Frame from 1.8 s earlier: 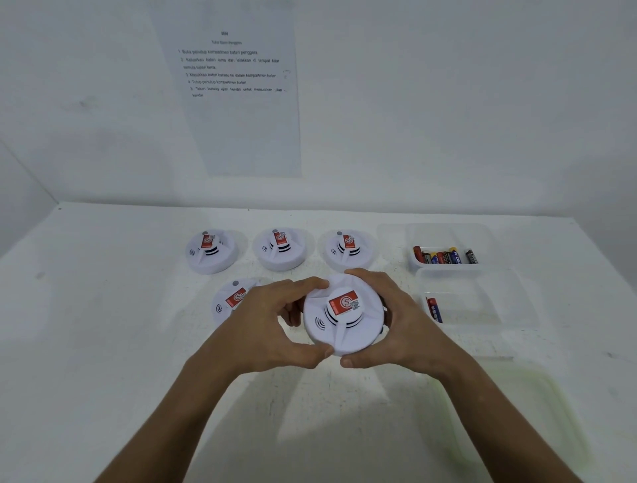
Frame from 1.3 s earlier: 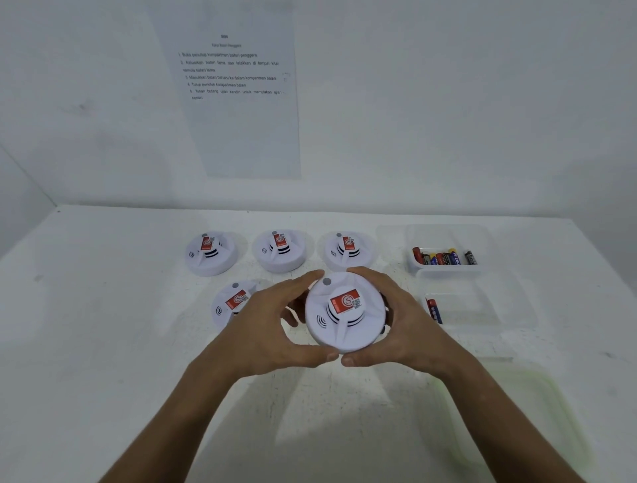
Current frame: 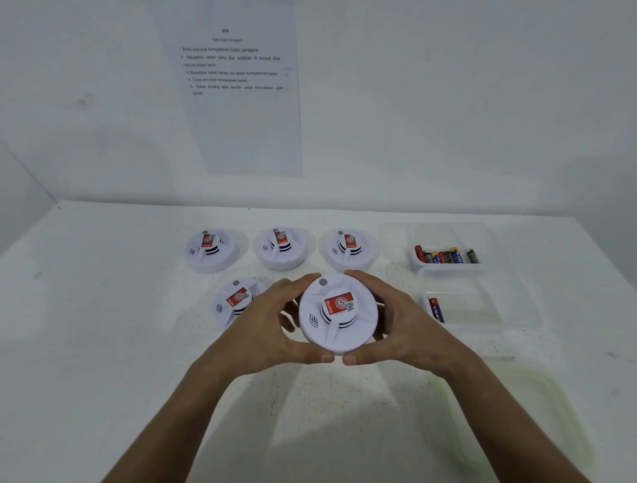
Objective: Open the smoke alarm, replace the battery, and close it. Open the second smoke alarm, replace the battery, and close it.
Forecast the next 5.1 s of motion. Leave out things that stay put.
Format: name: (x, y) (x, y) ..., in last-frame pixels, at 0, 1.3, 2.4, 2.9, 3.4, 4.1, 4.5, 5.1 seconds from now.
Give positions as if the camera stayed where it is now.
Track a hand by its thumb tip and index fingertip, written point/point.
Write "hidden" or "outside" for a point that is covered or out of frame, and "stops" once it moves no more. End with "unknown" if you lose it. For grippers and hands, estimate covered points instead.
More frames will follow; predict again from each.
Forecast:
white round smoke alarm: (338, 313) (328, 303) (320, 301) (319, 311) stops
white round smoke alarm: (238, 302) (238, 302) (238, 302) (238, 302) (203, 307) (281, 271) (319, 276) (313, 281)
white alarm cover plate: hidden hidden hidden hidden hidden (312, 273) (326, 282) (321, 284)
left hand: (333, 354)/(326, 277) (325, 339)/(318, 273) (317, 325)/(310, 294) (288, 309)/(274, 263) (239, 344)/(231, 297) (293, 300)/(294, 251) (309, 312)/(314, 253) (318, 319)/(306, 269)
right hand: (342, 354)/(338, 279) (330, 339)/(331, 272) (321, 334)/(325, 284) (302, 315)/(315, 258) (248, 335)/(247, 269) (320, 323)/(306, 246) (329, 336)/(322, 250) (315, 325)/(318, 252)

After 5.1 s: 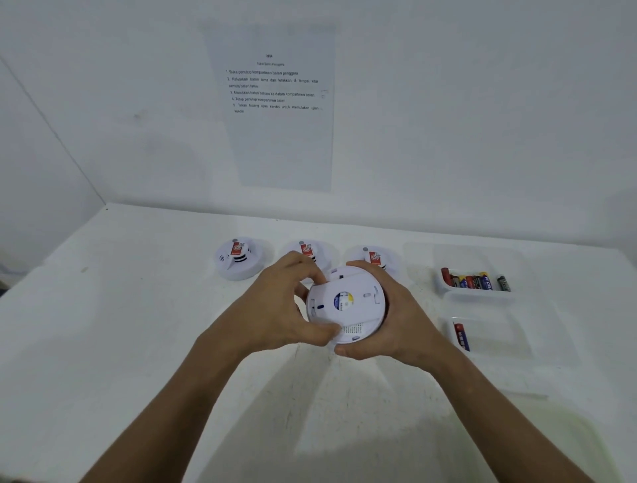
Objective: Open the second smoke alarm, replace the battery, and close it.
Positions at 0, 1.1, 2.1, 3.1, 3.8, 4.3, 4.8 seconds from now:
white round smoke alarm: (346, 304) (334, 319) (390, 331) outside outside outside outside
white alarm cover plate: (344, 301) (306, 293) (277, 353) stops
blue and yellow battery: hidden (325, 318) (362, 322) (541, 342) (573, 309) (484, 328) (474, 341)
blue and yellow battery: hidden (333, 317) (372, 323) (584, 345) (625, 329) (609, 327) (587, 331)
left hand: (339, 335)/(331, 284) (303, 328)/(289, 292) (359, 344)/(361, 313) (548, 353)/(560, 305) (552, 304)/(556, 302) (481, 314)/(478, 315) (475, 320)/(470, 321)
right hand: (336, 341)/(343, 269) (342, 357)/(345, 284) (378, 372)/(376, 287) (563, 393)/(556, 309) (596, 373)/(579, 293) (581, 373)/(583, 300) (567, 381)/(564, 305)

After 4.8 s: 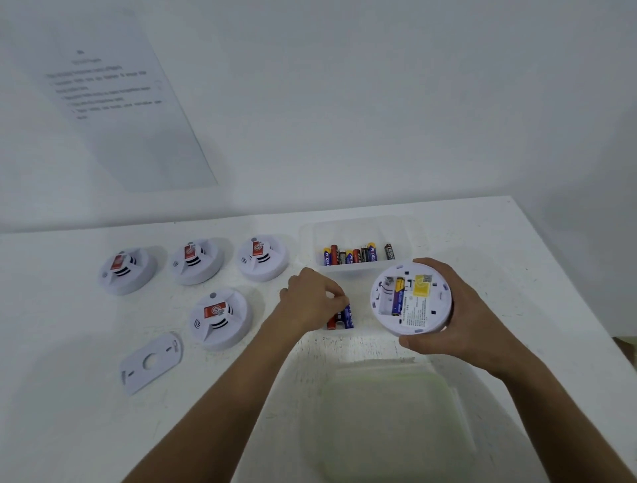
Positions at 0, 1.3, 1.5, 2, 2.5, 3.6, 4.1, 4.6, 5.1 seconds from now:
white round smoke alarm: (411, 299) (396, 299) (396, 301) (402, 295) (414, 294) (433, 288) (427, 282) (419, 277) (424, 276)
blue and yellow battery: (347, 317) hidden hidden (365, 318) stops
blue and yellow battery: (398, 297) (380, 294) (380, 296) (377, 294) (344, 308) (357, 306) stops
blue and yellow battery: hidden hidden hidden hidden hidden hidden (351, 245) (402, 256) (411, 273)
left hand: (347, 295)/(347, 297) (389, 318)/(381, 280) (388, 319)/(378, 281) (385, 281)/(370, 275) (359, 296)/(350, 287) (353, 259)/(348, 239) (354, 246)/(351, 238) (404, 249)/(399, 237) (406, 314)/(414, 249)
right hand: (402, 345)/(405, 269) (384, 340)/(386, 259) (386, 340)/(386, 260) (388, 330)/(393, 258) (404, 337)/(408, 266) (421, 330)/(425, 260) (418, 326)/(420, 255) (408, 319)/(414, 248) (414, 310)/(417, 242)

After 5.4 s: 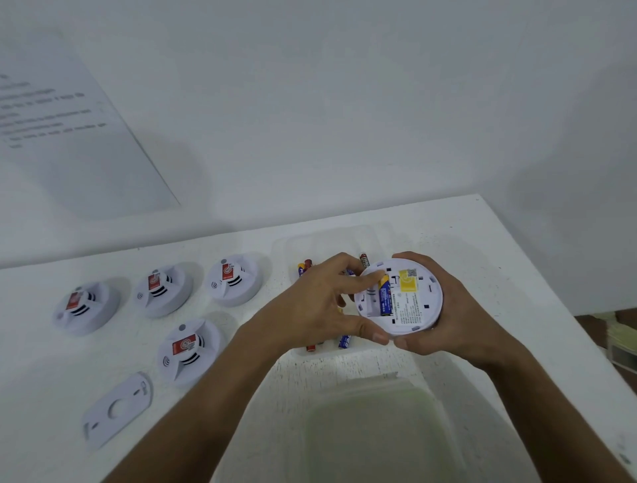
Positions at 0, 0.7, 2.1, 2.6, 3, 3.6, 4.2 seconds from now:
white round smoke alarm: (399, 296) (402, 295) (369, 305) (242, 338) (105, 399) (129, 431) (60, 462)
white alarm cover plate: (117, 409) (117, 409) (117, 409) (117, 409) (119, 409) (121, 408) (36, 433)
blue and yellow battery: (385, 295) (386, 294) (351, 305) (232, 336) (81, 405) (117, 425) (44, 474)
blue and yellow battery: hidden hidden (337, 308) (209, 341) (78, 398) (106, 424) (33, 479)
left hand: (385, 335)/(385, 273) (380, 278)/(379, 253) (337, 313)/(337, 303) (212, 371)/(188, 302) (78, 424)/(76, 364) (116, 442)/(112, 396) outside/(25, 420)
right hand: (391, 333)/(388, 263) (396, 339)/(392, 262) (359, 352)/(358, 270) (253, 391)/(237, 302) (93, 465)/(89, 356) outside/(133, 387) outside/(74, 404)

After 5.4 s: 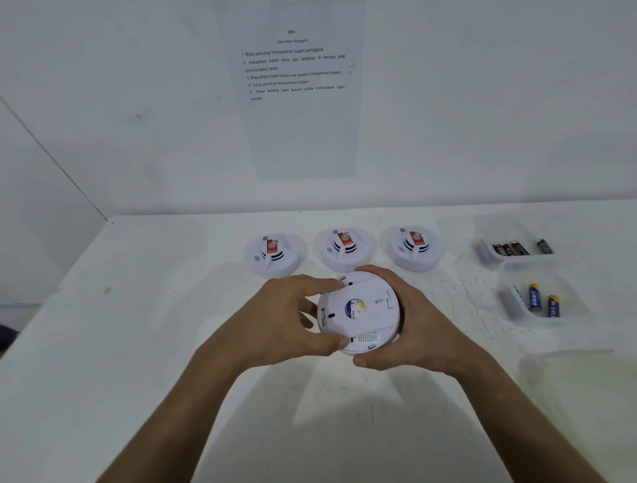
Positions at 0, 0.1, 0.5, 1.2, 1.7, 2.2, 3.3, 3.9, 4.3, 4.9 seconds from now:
white round smoke alarm: (359, 313) (360, 310) (359, 306) (345, 305) (328, 312) (328, 311) (327, 309) stops
left hand: (349, 344)/(348, 281) (344, 343)/(349, 285) (337, 324)/(342, 270) (336, 351)/(327, 267) (323, 357)/(318, 278) (324, 354)/(320, 277) (327, 349)/(322, 273) stops
right hand: (354, 355)/(350, 277) (356, 352)/(350, 275) (356, 352)/(349, 270) (353, 354)/(342, 270) (340, 355)/(329, 274) (339, 351)/(330, 272) (339, 349)/(330, 271) (339, 349)/(330, 270) stops

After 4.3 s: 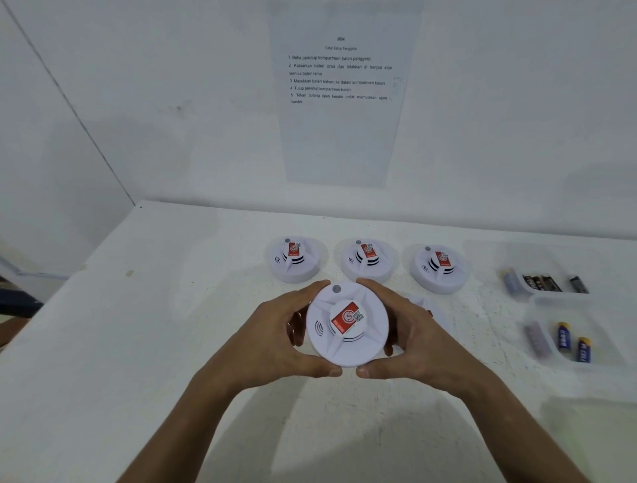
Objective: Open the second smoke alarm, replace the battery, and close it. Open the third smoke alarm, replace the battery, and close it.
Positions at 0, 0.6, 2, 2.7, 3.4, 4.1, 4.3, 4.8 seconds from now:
white round smoke alarm: (347, 323) (347, 321) (327, 315) (325, 320) stops
white round smoke alarm: (294, 258) (294, 258) (294, 258) (294, 258) (302, 255) (527, 302) (595, 323) outside
white alarm cover plate: hidden hidden hidden hidden hidden (513, 297) (576, 317) outside
left hand: (345, 367)/(345, 289) (344, 363)/(344, 287) (325, 352)/(328, 293) (295, 275)/(278, 239) (296, 284)/(291, 240) (497, 328)/(495, 265) (555, 350)/(554, 284) outside/(633, 308)
right hand: (354, 366)/(353, 283) (356, 363)/(353, 283) (331, 350)/(336, 291) (308, 289)/(324, 239) (303, 288)/(305, 229) (520, 362)/(503, 265) (593, 388)/(575, 278) outside/(620, 296)

